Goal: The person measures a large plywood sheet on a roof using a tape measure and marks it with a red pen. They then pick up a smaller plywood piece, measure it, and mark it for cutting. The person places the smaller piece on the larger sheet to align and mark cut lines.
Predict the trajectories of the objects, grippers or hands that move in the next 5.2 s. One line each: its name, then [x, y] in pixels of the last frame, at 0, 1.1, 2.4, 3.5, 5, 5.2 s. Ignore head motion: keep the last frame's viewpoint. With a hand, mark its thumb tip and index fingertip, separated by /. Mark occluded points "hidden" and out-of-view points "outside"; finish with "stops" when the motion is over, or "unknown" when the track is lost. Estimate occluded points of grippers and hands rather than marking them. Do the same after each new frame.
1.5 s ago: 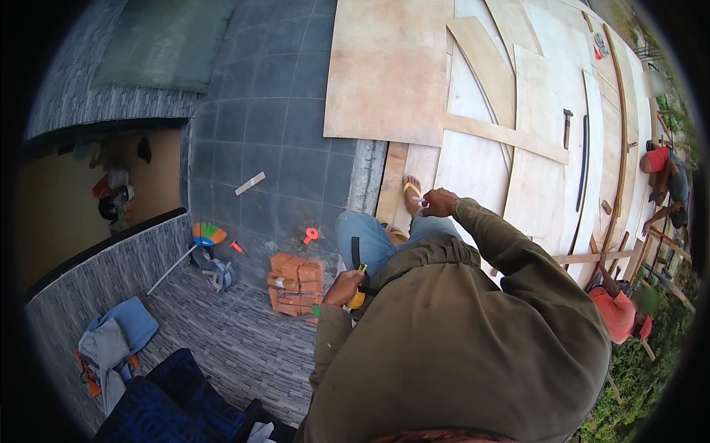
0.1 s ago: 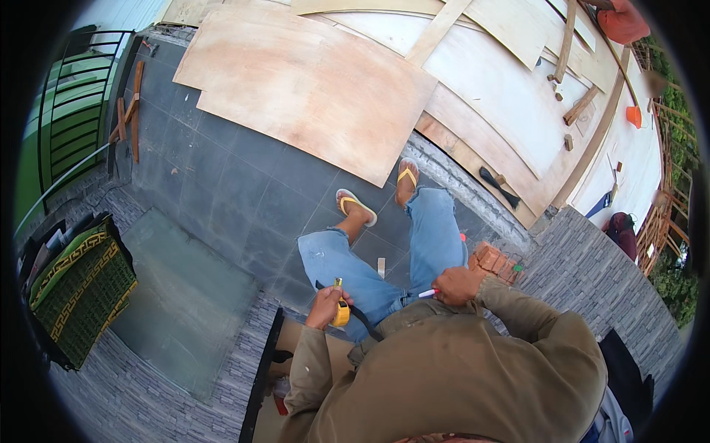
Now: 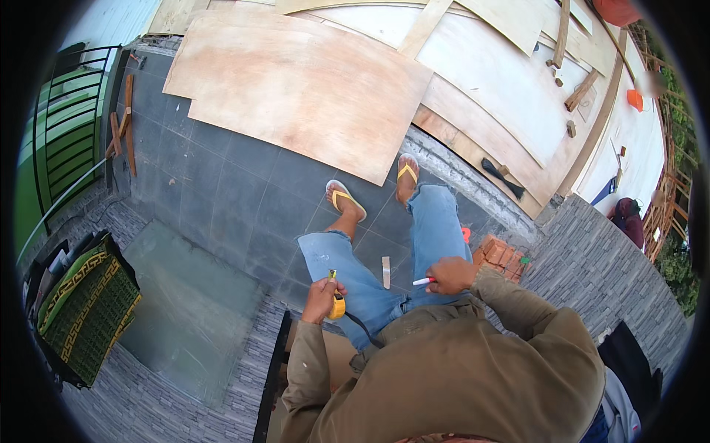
yellow tape measure: [336, 307] [299, 156] [249, 160] [324, 156] [333, 192] [333, 192]
red and white pen: [424, 281] [415, 111] [375, 121] [356, 130] [400, 82] [396, 87]
large notched plywood sheet: [308, 91] [312, 96] [299, 110] [315, 104] stops
left hand: [337, 279]/[345, 288] [290, 147]/[295, 147] [244, 153]/[246, 153] [329, 139]/[331, 145] [335, 176]/[338, 182] [335, 176]/[338, 183]
right hand: [429, 288]/[434, 280] [408, 116]/[411, 120] [362, 128]/[370, 131] [350, 139]/[350, 136] [389, 90]/[394, 81] [384, 93]/[388, 90]

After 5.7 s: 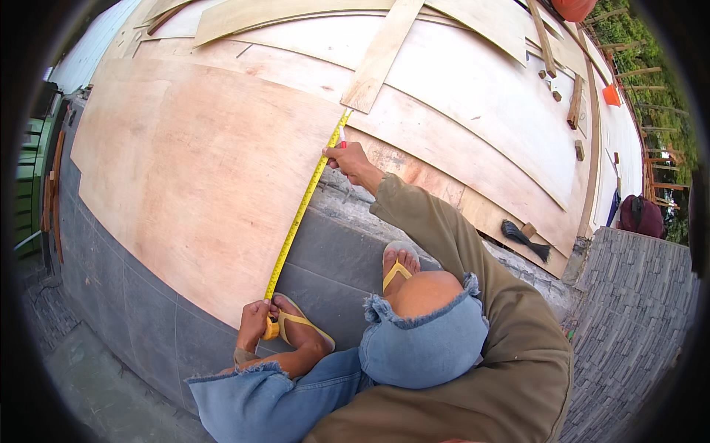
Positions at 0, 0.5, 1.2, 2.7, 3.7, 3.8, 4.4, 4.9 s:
yellow tape measure: [270, 328] [264, 319] [265, 316] [424, 240] [517, 138] [518, 135] [514, 145] [503, 155]
red and white pen: [343, 140] [340, 141] [354, 160] [433, 239] hidden hidden hidden hidden
left hand: [268, 299]/[276, 309] [262, 289]/[271, 302] [262, 290]/[269, 301] [363, 79]/[373, 93] [274, 237]/[272, 241] [272, 237]/[270, 241] [266, 218]/[265, 223] [263, 221]/[261, 226]
right hand: [324, 152]/[329, 157] [322, 149]/[326, 156] [339, 167]/[341, 172] [422, 251]/[412, 230] [523, 130]/[516, 135] [524, 126]/[517, 133] [519, 131]/[514, 139] [507, 143]/[503, 151]

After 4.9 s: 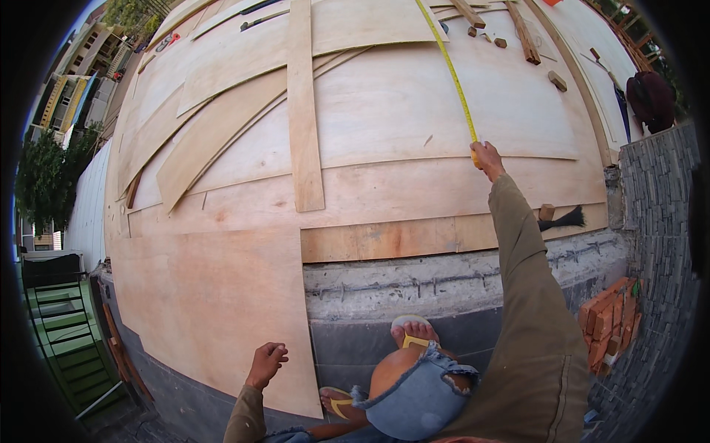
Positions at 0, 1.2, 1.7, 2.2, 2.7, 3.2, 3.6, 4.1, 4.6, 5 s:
yellow tape measure: [477, 158] [420, 148] [336, 306] [318, 374] [315, 356] [319, 355] [315, 353] [304, 355] [297, 358] [290, 356]
red and white pen: hidden hidden [353, 293] [325, 357] [317, 349] [325, 344] [327, 347] [330, 339] [333, 336] [348, 316]
left hand: [282, 347]/[285, 347] [284, 346]/[287, 347] [299, 326]/[303, 322] [240, 321]/[253, 315] [298, 334]/[309, 335] [301, 331]/[310, 333] [305, 330]/[316, 332] [294, 336]/[305, 338] [290, 337]/[298, 341] [279, 325]/[290, 330]
right hand: [473, 144]/[475, 152] [427, 132]/[414, 136] [337, 306]/[330, 283] [318, 378]/[306, 355] [305, 369]/[299, 330] [313, 368]/[307, 325] [314, 371]/[307, 329] [319, 361]/[312, 332] [323, 356]/[319, 340] [335, 337]/[333, 321]

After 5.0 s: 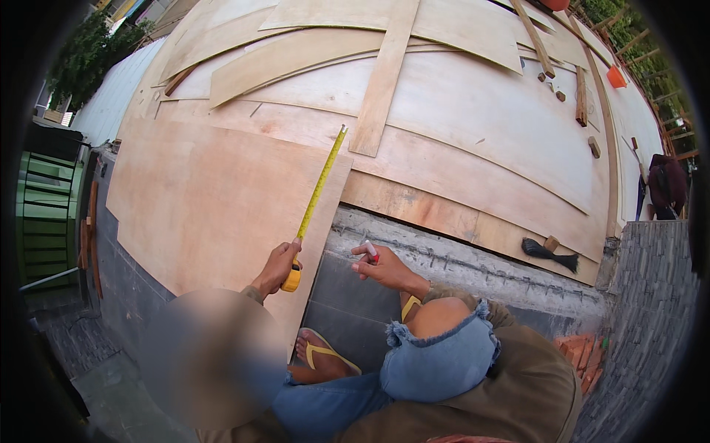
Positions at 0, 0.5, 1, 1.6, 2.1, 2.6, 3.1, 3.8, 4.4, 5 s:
yellow tape measure: [292, 278] [288, 287] [305, 291] [328, 297] [297, 310] [279, 372] [291, 373] [292, 375] [292, 376] [300, 375]
red and white pen: [373, 253] [387, 251] [386, 249] [358, 256] [364, 240] [405, 141] [362, 178] [354, 190] [357, 192] [369, 198]
left hand: [297, 240]/[301, 252] [302, 267]/[287, 249] [292, 274]/[286, 259] [348, 285]/[336, 246] [317, 301]/[309, 282] [289, 350]/[291, 359] [295, 356]/[300, 365] [297, 362]/[302, 370] [297, 359]/[302, 368] [297, 355]/[302, 366]
right hand: [354, 267]/[353, 255] [369, 261]/[369, 251] [371, 260]/[370, 248] [342, 270]/[340, 266] [350, 253]/[352, 252] [385, 150]/[386, 152] [348, 185]/[350, 188] [343, 200]/[349, 207] [345, 202]/[350, 208] [360, 196]/[359, 194]

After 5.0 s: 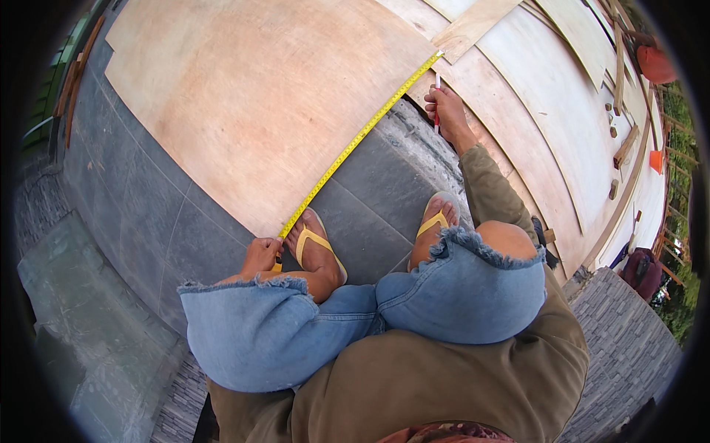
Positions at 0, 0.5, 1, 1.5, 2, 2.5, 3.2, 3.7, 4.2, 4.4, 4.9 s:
yellow tape measure: [275, 264] [272, 265] [273, 264] [278, 263] [274, 257] [277, 246] [273, 216] [270, 193] [267, 185] stops
red and white pen: [437, 97] [434, 88] [425, 92] [422, 95] [419, 97] [422, 94] [447, 108] [458, 100] [475, 54] stops
narrow plywood strip: [477, 22] [477, 22] [477, 22] [477, 22] [477, 22] [477, 22] [477, 22] [477, 22] [477, 22] [502, 2] [499, 6]
left hand: [279, 239]/[280, 253] [278, 236]/[276, 250] [277, 235]/[275, 250] [278, 235]/[277, 249] [278, 236]/[276, 246] [287, 219]/[290, 229] [285, 173]/[264, 160] [290, 163]/[282, 135] [257, 153]/[252, 135] [222, 224]/[212, 214] [265, 283]/[255, 279]
right hand: [431, 90]/[427, 89] [429, 91]/[426, 85] [421, 98]/[414, 100] [417, 101]/[411, 103] [414, 102]/[408, 106] [417, 100]/[411, 104] [440, 111]/[436, 117] [454, 103]/[447, 107] [465, 50]/[470, 58] [457, 42]/[467, 53] [462, 52]/[466, 58]

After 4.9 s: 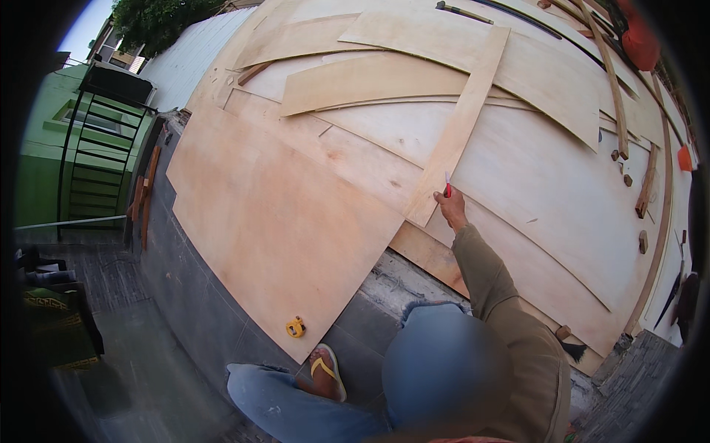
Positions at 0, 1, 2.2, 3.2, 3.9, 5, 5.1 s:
red and white pen: [447, 187] [591, 255] [626, 219] [554, 130] [592, 277] [567, 229] [549, 217]
narrow plywood strip: [464, 122] [493, 159] [493, 159] [493, 159] [493, 159] hidden hidden
medium rectangular plywood piece: [499, 61] [499, 61] [499, 61] [479, 58] [481, 84] [294, 155] [287, 157]
left hand: [295, 386]/[289, 382] [311, 266]/[311, 259] [327, 272]/[305, 237] unknown
right hand: [437, 195]/[443, 197] [586, 264]/[597, 258] [610, 214]/[612, 218] [562, 118]/[559, 123] [599, 254]/[598, 253] [548, 207]/[546, 200] [527, 190]/[525, 184]

